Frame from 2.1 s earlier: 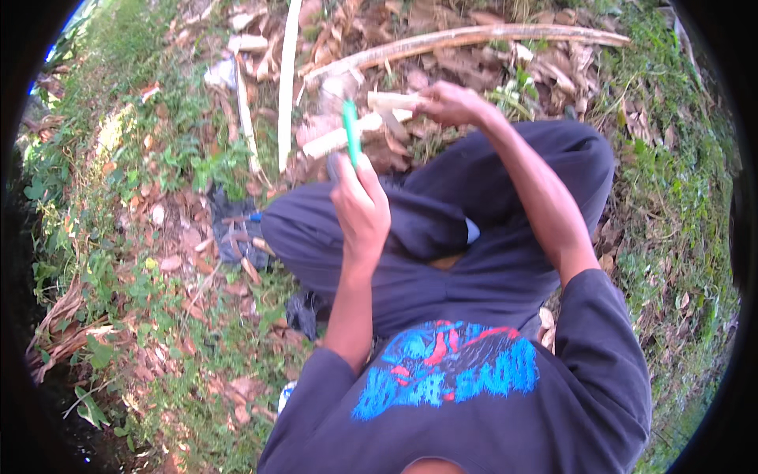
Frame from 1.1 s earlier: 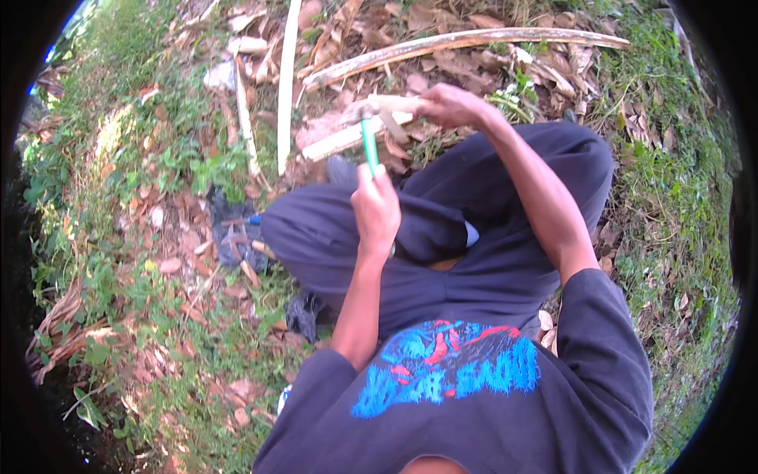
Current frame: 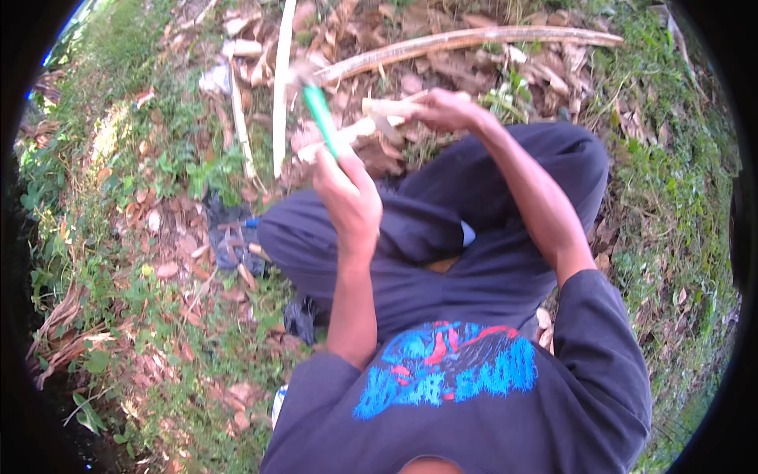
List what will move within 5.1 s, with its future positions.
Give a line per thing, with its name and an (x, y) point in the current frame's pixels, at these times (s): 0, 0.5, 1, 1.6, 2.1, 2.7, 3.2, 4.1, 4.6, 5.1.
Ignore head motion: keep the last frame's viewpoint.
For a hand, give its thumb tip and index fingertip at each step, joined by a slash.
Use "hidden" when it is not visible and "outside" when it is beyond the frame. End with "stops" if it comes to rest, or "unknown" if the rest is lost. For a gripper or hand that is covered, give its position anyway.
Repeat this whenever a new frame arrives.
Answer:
claw hammer with green and black handle: (322, 121) (324, 139) (358, 138) (363, 144) (321, 124) (272, 119) (323, 131) (328, 142) stops
L-shaped joined wooden piece: (381, 115) (378, 117) (378, 111) (381, 108) (384, 109) (388, 107) (391, 42) (373, 67) (352, 76) (367, 114)
left hand: (343, 151)/(339, 148) (348, 163)/(343, 159) (370, 157)/(362, 157) (366, 161)/(358, 157) (345, 149)/(340, 149) (285, 123)/(286, 126) (318, 119)/(312, 114) (354, 108)/(364, 100) (345, 105)/(357, 108) (368, 125)/(367, 134)
right hand: (407, 117)/(404, 112) (402, 118)/(403, 121) (405, 110)/(409, 113) (404, 115)/(402, 115) (411, 114)/(415, 119) (415, 110)/(417, 119) (431, 33)/(425, 52) (413, 64)/(405, 47) (436, 57)/(428, 46) (448, 68)/(441, 68)

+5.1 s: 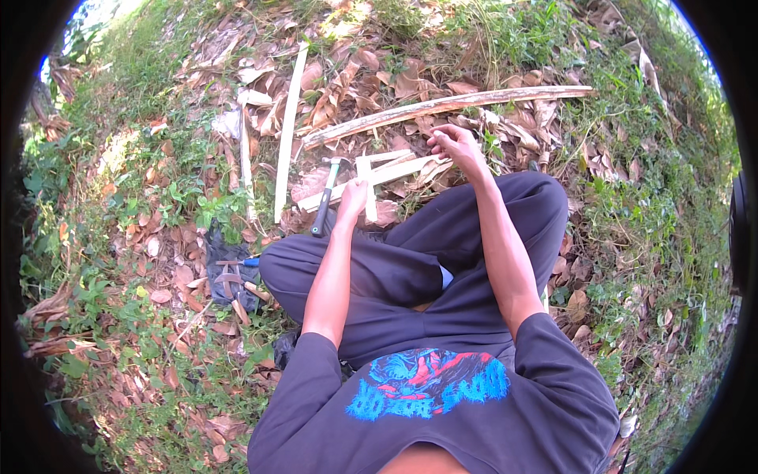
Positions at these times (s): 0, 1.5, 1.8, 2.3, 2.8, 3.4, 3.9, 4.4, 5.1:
L-shaped joined wooden piece: (365, 171) (407, 159) (408, 170) (373, 145) (374, 156) (368, 155) (364, 164) stops
left hand: (365, 181)/(363, 189) (388, 189)/(404, 194) (384, 188)/(404, 198) (384, 182)/(376, 165) (391, 188)/(382, 174) (378, 194)/(367, 190) unknown
right hand: (436, 132)/(430, 131) (415, 136)/(418, 139) (414, 144)/(416, 138) (424, 138)/(417, 133) (454, 121)/(453, 106) (473, 97)/(453, 64) (420, 199)/(417, 192) (421, 199)/(417, 193) (461, 149)/(459, 139)

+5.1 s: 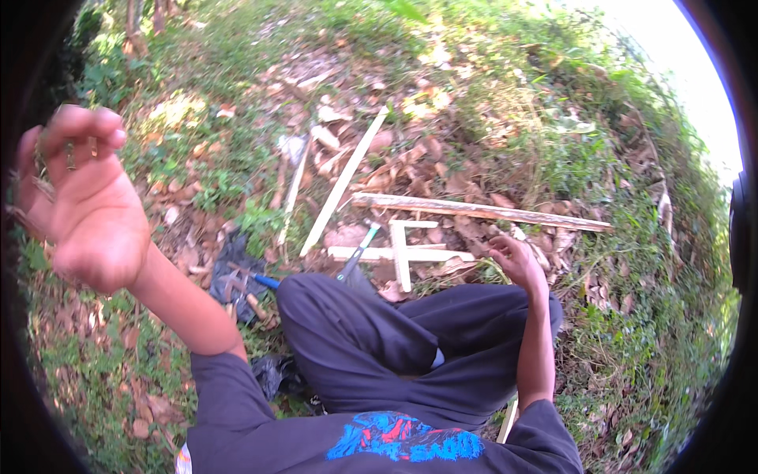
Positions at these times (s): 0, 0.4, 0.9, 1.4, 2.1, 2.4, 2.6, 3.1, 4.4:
left hand: (52, 276)/(42, 131) (330, 239)/(327, 240) (330, 238)/(328, 236) stops
right hand: (492, 252)/(493, 243) (515, 238)/(517, 243) (524, 238)/(523, 244) (524, 240)/(521, 248) (524, 242)/(523, 246) (523, 241)/(522, 248) (525, 242)/(523, 250) (524, 242)/(522, 246) (521, 240)/(519, 243)

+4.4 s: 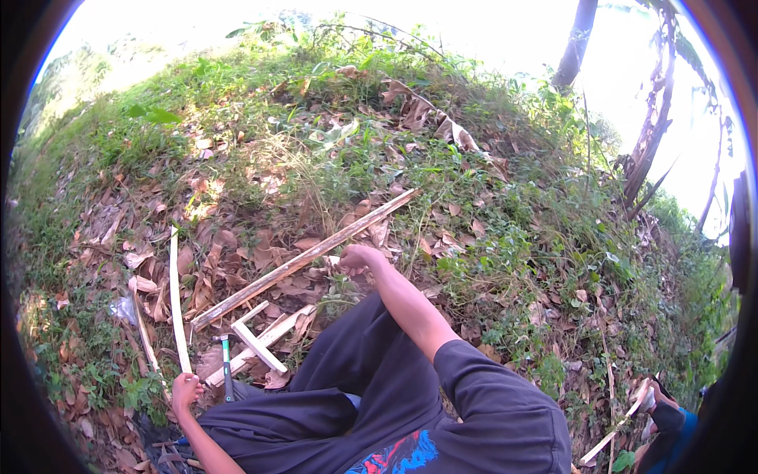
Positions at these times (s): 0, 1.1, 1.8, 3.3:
left hand: (195, 377)/(194, 378) (193, 381)/(192, 381) (195, 376)/(195, 377) (223, 372)/(220, 373)

